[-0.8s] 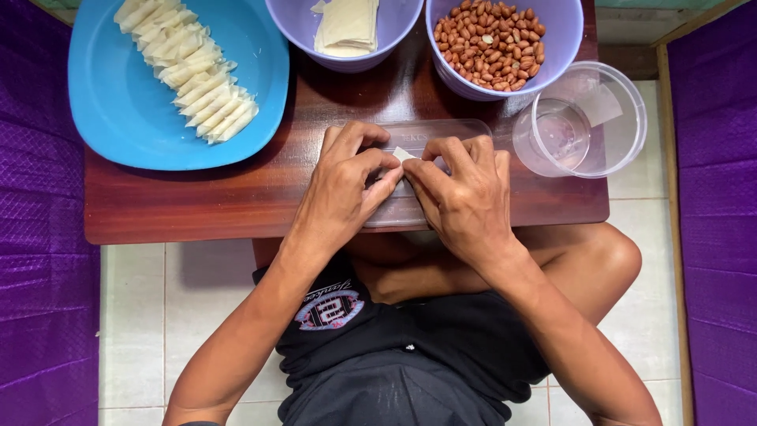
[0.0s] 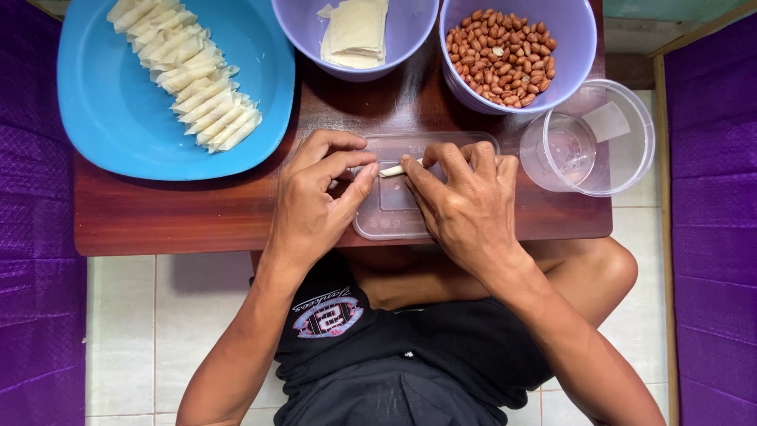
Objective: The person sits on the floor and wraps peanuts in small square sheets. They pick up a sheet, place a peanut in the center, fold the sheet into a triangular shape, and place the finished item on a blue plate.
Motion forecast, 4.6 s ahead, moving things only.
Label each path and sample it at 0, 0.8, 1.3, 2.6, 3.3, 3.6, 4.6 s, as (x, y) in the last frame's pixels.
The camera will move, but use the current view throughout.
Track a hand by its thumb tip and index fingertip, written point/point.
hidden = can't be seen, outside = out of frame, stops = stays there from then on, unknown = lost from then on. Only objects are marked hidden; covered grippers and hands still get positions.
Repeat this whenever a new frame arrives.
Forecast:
small white rolled pastry wrapper: (396, 170) (445, 184) (447, 185) (490, 160) (481, 170) (468, 177) (440, 198)
left hand: (378, 168)/(379, 161) (446, 198)/(454, 171) (450, 200)/(450, 185) (494, 172)/(492, 165) (491, 185)/(487, 175) (481, 192)/(470, 172) (443, 190)/(444, 178)
right hand: (411, 170)/(407, 164) (449, 189)/(430, 207) (455, 197)/(438, 191) (515, 196)/(521, 164) (497, 183)/(500, 178) (491, 199)/(481, 187) (450, 203)/(438, 199)

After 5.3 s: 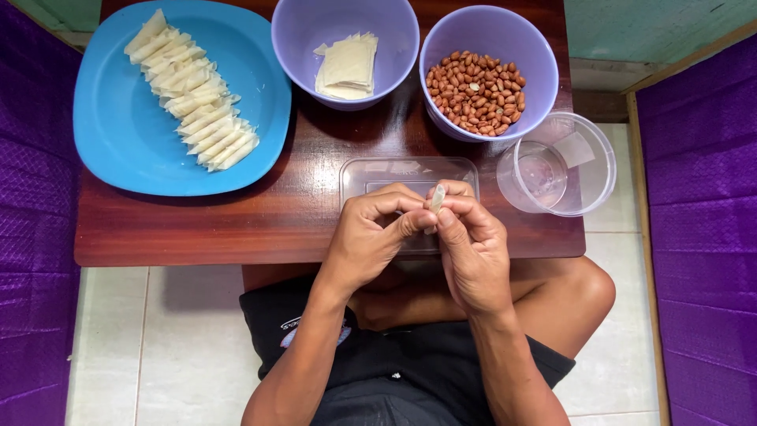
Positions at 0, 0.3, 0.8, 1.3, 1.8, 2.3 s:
small white rolled pastry wrapper: (436, 200) (443, 199) (403, 200) (371, 226) (370, 208) (371, 217)
left hand: (436, 215)/(437, 220) (440, 223)/(440, 217) (427, 214)/(422, 192) (362, 225)/(360, 211) (371, 217)/(365, 192) (384, 218)/(387, 211)
right hand: (437, 210)/(424, 208) (450, 207)/(436, 212) (416, 213)/(406, 211) (378, 230)/(367, 229) (384, 214)/(378, 209) (383, 219)/(378, 215)

